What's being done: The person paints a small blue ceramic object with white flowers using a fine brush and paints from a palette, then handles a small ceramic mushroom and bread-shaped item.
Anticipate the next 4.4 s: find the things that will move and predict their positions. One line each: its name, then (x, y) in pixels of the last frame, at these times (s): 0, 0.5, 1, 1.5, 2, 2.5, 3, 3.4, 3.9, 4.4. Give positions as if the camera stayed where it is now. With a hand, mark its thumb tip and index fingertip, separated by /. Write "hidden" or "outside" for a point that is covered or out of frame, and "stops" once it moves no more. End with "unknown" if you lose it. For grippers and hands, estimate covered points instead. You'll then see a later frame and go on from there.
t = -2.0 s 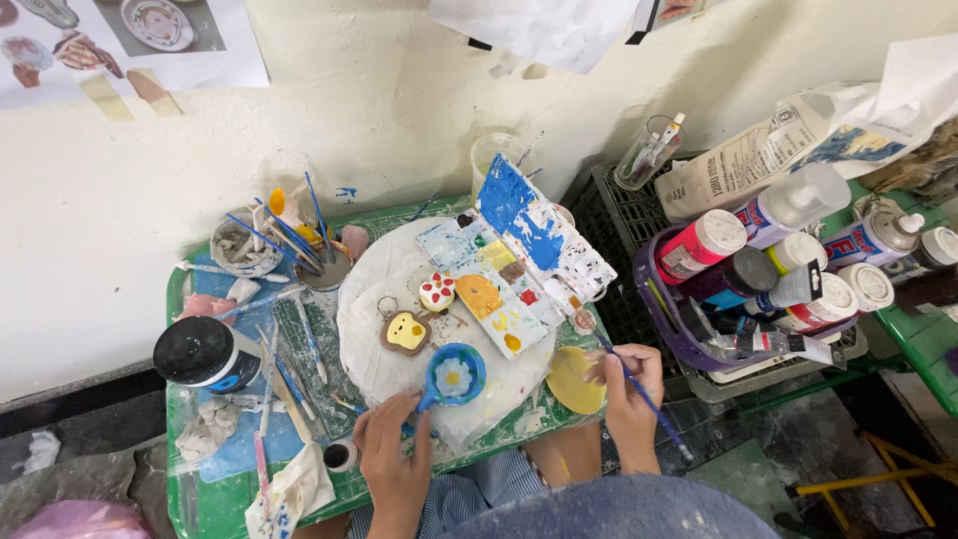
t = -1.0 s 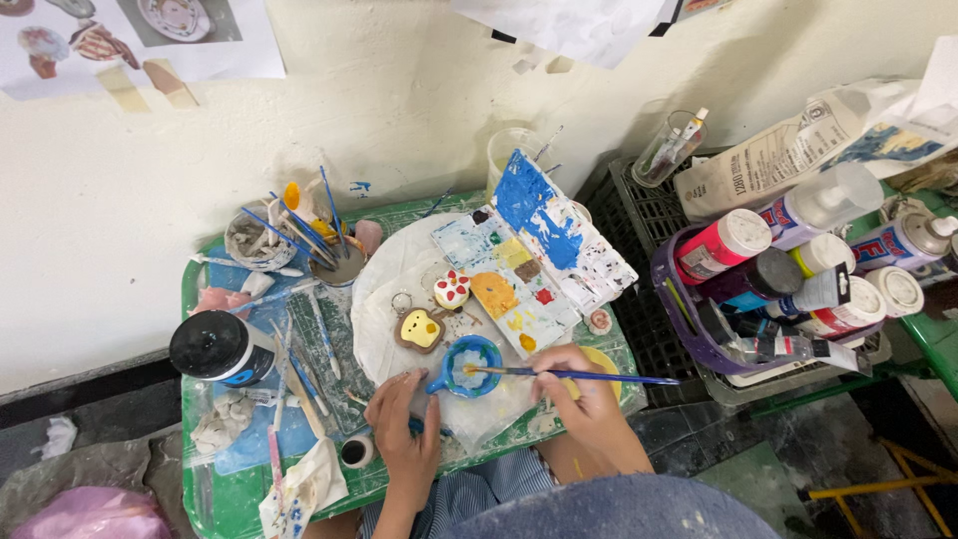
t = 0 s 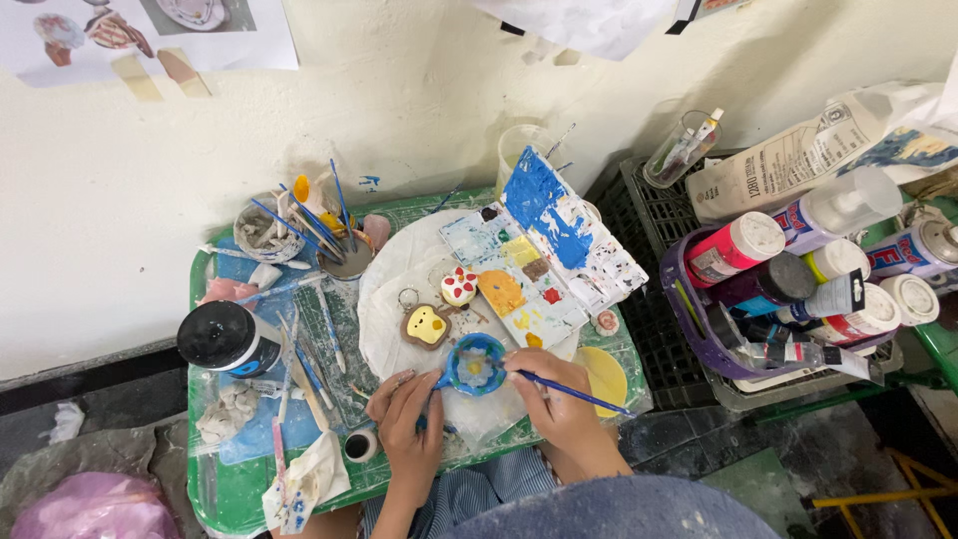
blue-handled paintbrush: (554, 386) (591, 369) (622, 367) (661, 348) (660, 356) (557, 370) (545, 398) (590, 364) (662, 343) (662, 358)
left hand: (437, 394)/(434, 373) (437, 395)/(435, 373) (438, 394)/(436, 372) (435, 397)/(434, 375) (435, 396)/(434, 374) (436, 397)/(433, 375) (435, 397)/(434, 375) (435, 396)/(434, 374) (452, 420)/(445, 402) (425, 402)/(407, 400)
right hand: (513, 373)/(512, 364) (546, 358)/(552, 353) (572, 355)/(571, 350) (640, 337)/(638, 338) (621, 345)/(620, 341) (519, 363)/(521, 352) (501, 383)/(505, 367) (558, 362)/(551, 363) (640, 333)/(639, 330) (631, 341)/(627, 338)

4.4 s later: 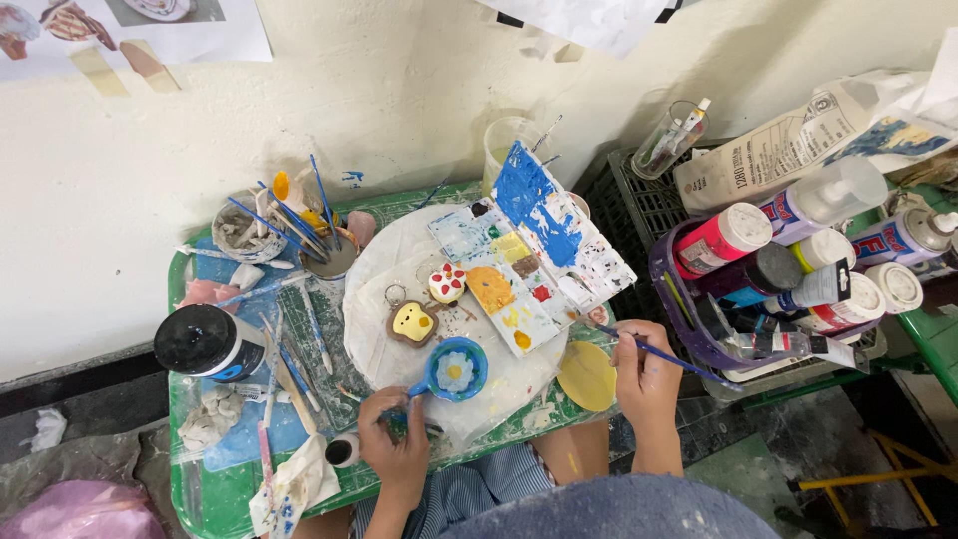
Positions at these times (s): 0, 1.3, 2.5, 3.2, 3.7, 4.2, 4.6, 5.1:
small blue ceramic cup with white flowers: (455, 370) (480, 362) (478, 367) (482, 371) (480, 372) stops
blue-handled paintbrush: (653, 350) (551, 374) (623, 326) (639, 323) (557, 376) (544, 377) (524, 328) (531, 371)
left hand: (415, 400)/(397, 399) (447, 413)/(413, 382) (448, 410)/(423, 398) (463, 421)/(437, 399) (464, 422)/(443, 405) (462, 421)/(443, 403) stops
right hand: (622, 334)/(617, 330) (510, 363)/(518, 352) (570, 320)/(570, 321) (619, 308)/(618, 309) (511, 369)/(516, 363) (506, 367)/(514, 363) (490, 349)/(498, 353) (495, 367)/(502, 361)

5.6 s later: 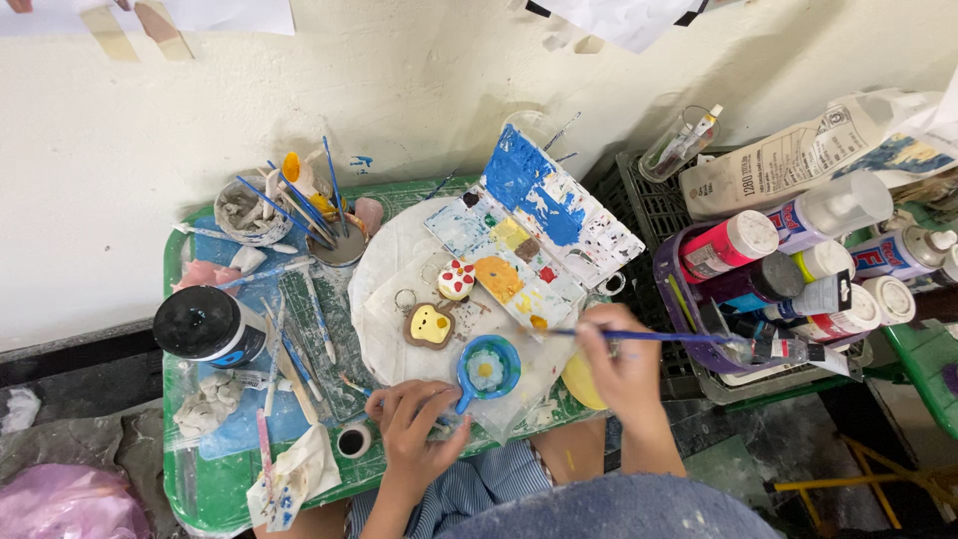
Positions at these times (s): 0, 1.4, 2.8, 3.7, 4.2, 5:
blue-handled paintbrush: (638, 335) (566, 356) (561, 334) (646, 335) (641, 371) (391, 508)
left hand: (465, 415)/(454, 398) (466, 417)/(456, 401) (466, 416)/(457, 403) (432, 395)/(414, 380) (430, 396)/(422, 378) (330, 498)/(299, 483)
right hand: (581, 323)/(580, 325) (536, 356)/(534, 355) (523, 341)/(527, 347) (628, 324)/(625, 321) (641, 365)/(631, 367) (360, 497)/(358, 482)

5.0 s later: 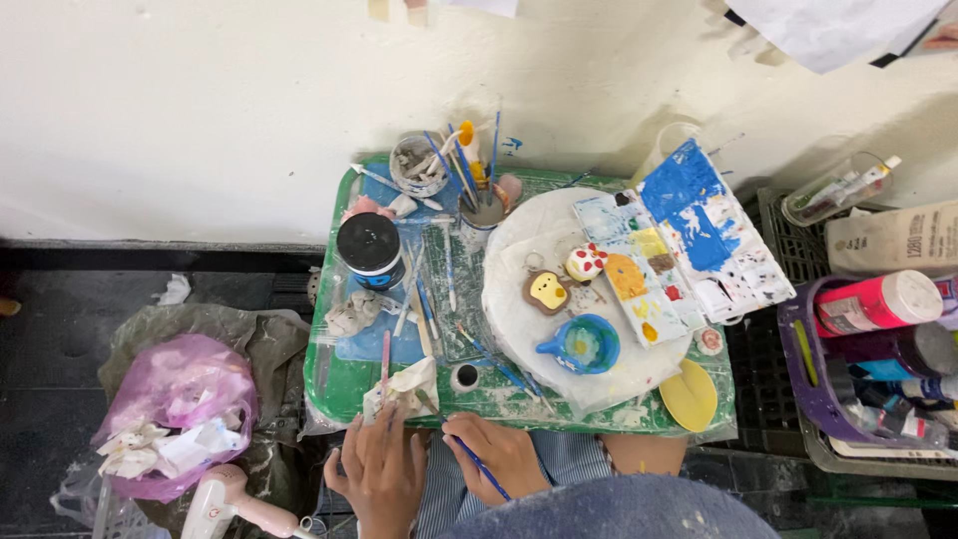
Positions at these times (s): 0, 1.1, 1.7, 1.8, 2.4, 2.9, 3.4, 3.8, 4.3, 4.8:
blue-handled paintbrush: (473, 460) (472, 437) (469, 453) (473, 453) (503, 476) (775, 420) (765, 397) (763, 407) (661, 457) (635, 436)
left hand: (414, 435)/(394, 412) (416, 434)/(402, 408) (416, 439)/(401, 414) (418, 438)/(402, 416) (415, 442)/(397, 414) (535, 430)/(532, 398) (522, 378)/(520, 349) (541, 371)/(536, 351) (556, 360)/(548, 342) (561, 367)/(551, 348)
right hand: (448, 440)/(451, 426) (451, 428)/(466, 427) (445, 431)/(452, 419) (448, 428)/(454, 419) (493, 460)/(505, 456) (746, 390)/(756, 386) (738, 368)/(741, 374) (734, 373)/(739, 375) (647, 444)/(654, 440) (615, 423)/(624, 413)

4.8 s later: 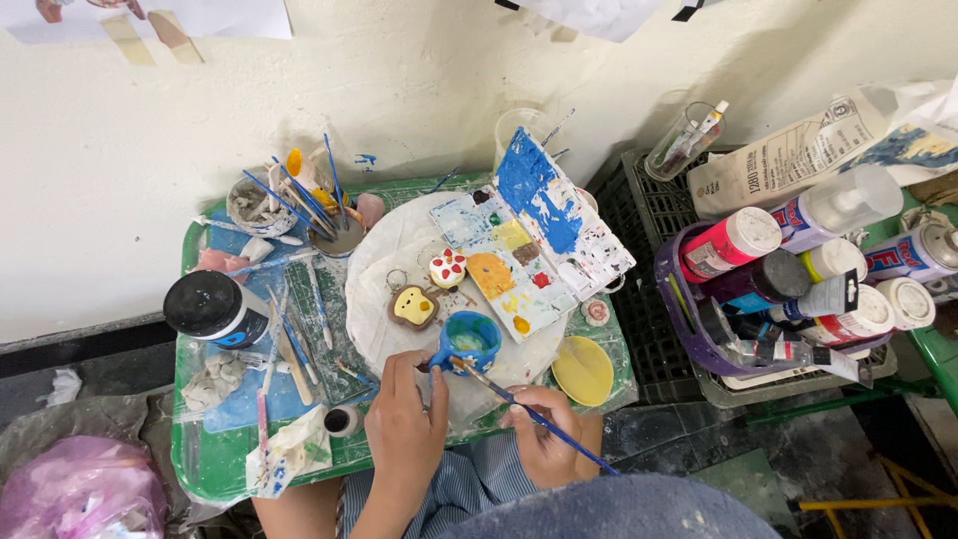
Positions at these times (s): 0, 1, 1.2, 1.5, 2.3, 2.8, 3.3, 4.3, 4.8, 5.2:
small blue ceramic cup with white flowers: (469, 343) (469, 348) (470, 346) (467, 348) (467, 345) (463, 342) (460, 341) (450, 346) stops
blue-handled paintbrush: (536, 416) (647, 349) (644, 339) (653, 351) (583, 403) (555, 396) (580, 380) (647, 360) (652, 355) (551, 404)
left hand: (437, 374)/(423, 358) (433, 381)/(423, 364) (445, 371)/(431, 356) (446, 366)/(431, 348) (442, 360)/(426, 344) (438, 360)/(425, 342) (435, 363)/(421, 345) (411, 375)/(398, 359) stops
right hand: (515, 409)/(521, 397) (623, 331)/(627, 327) (614, 316)/(615, 321) (631, 331)/(628, 333) (561, 383)/(552, 379) (538, 382)/(529, 377) (562, 366)/(551, 365) (614, 332)/(617, 331) (620, 329)/(617, 330) (527, 394)/(526, 391)

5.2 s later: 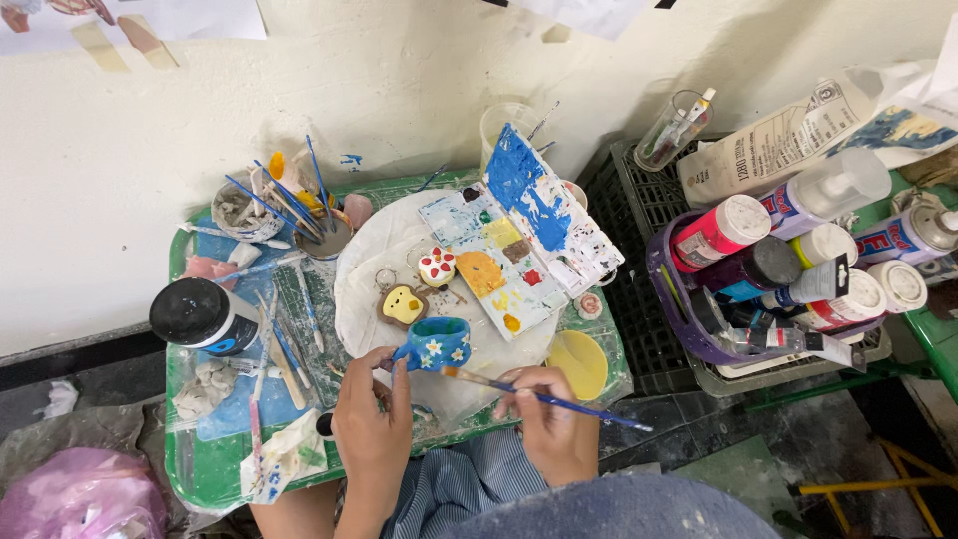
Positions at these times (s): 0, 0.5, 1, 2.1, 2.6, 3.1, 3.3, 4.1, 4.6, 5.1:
small blue ceramic cup with white flowers: (439, 344) (436, 341) (436, 343) (433, 343) (433, 343) (430, 346) (435, 348) (448, 350) (457, 352) (486, 356)
blue-handled paintbrush: (545, 398) (557, 386) (565, 396) (643, 347) (571, 379) (557, 371) (550, 396) (568, 383) (597, 405) (626, 384)
left hand: (399, 367)/(387, 352) (399, 368)/(386, 353) (402, 369)/(388, 362) (395, 365)/(382, 355) (393, 359)/(383, 347) (388, 364)/(380, 357) (390, 367)/(383, 358) (409, 372)/(397, 361) (419, 378)/(408, 362) (445, 387)/(439, 369)
right hand: (521, 389)/(520, 386) (535, 376)/(532, 373) (539, 380)/(543, 380) (613, 323)/(613, 325) (554, 365)/(548, 369) (536, 360)/(532, 357) (518, 375)/(519, 368) (538, 366)/(534, 363) (572, 388)/(569, 387) (607, 363)/(601, 358)

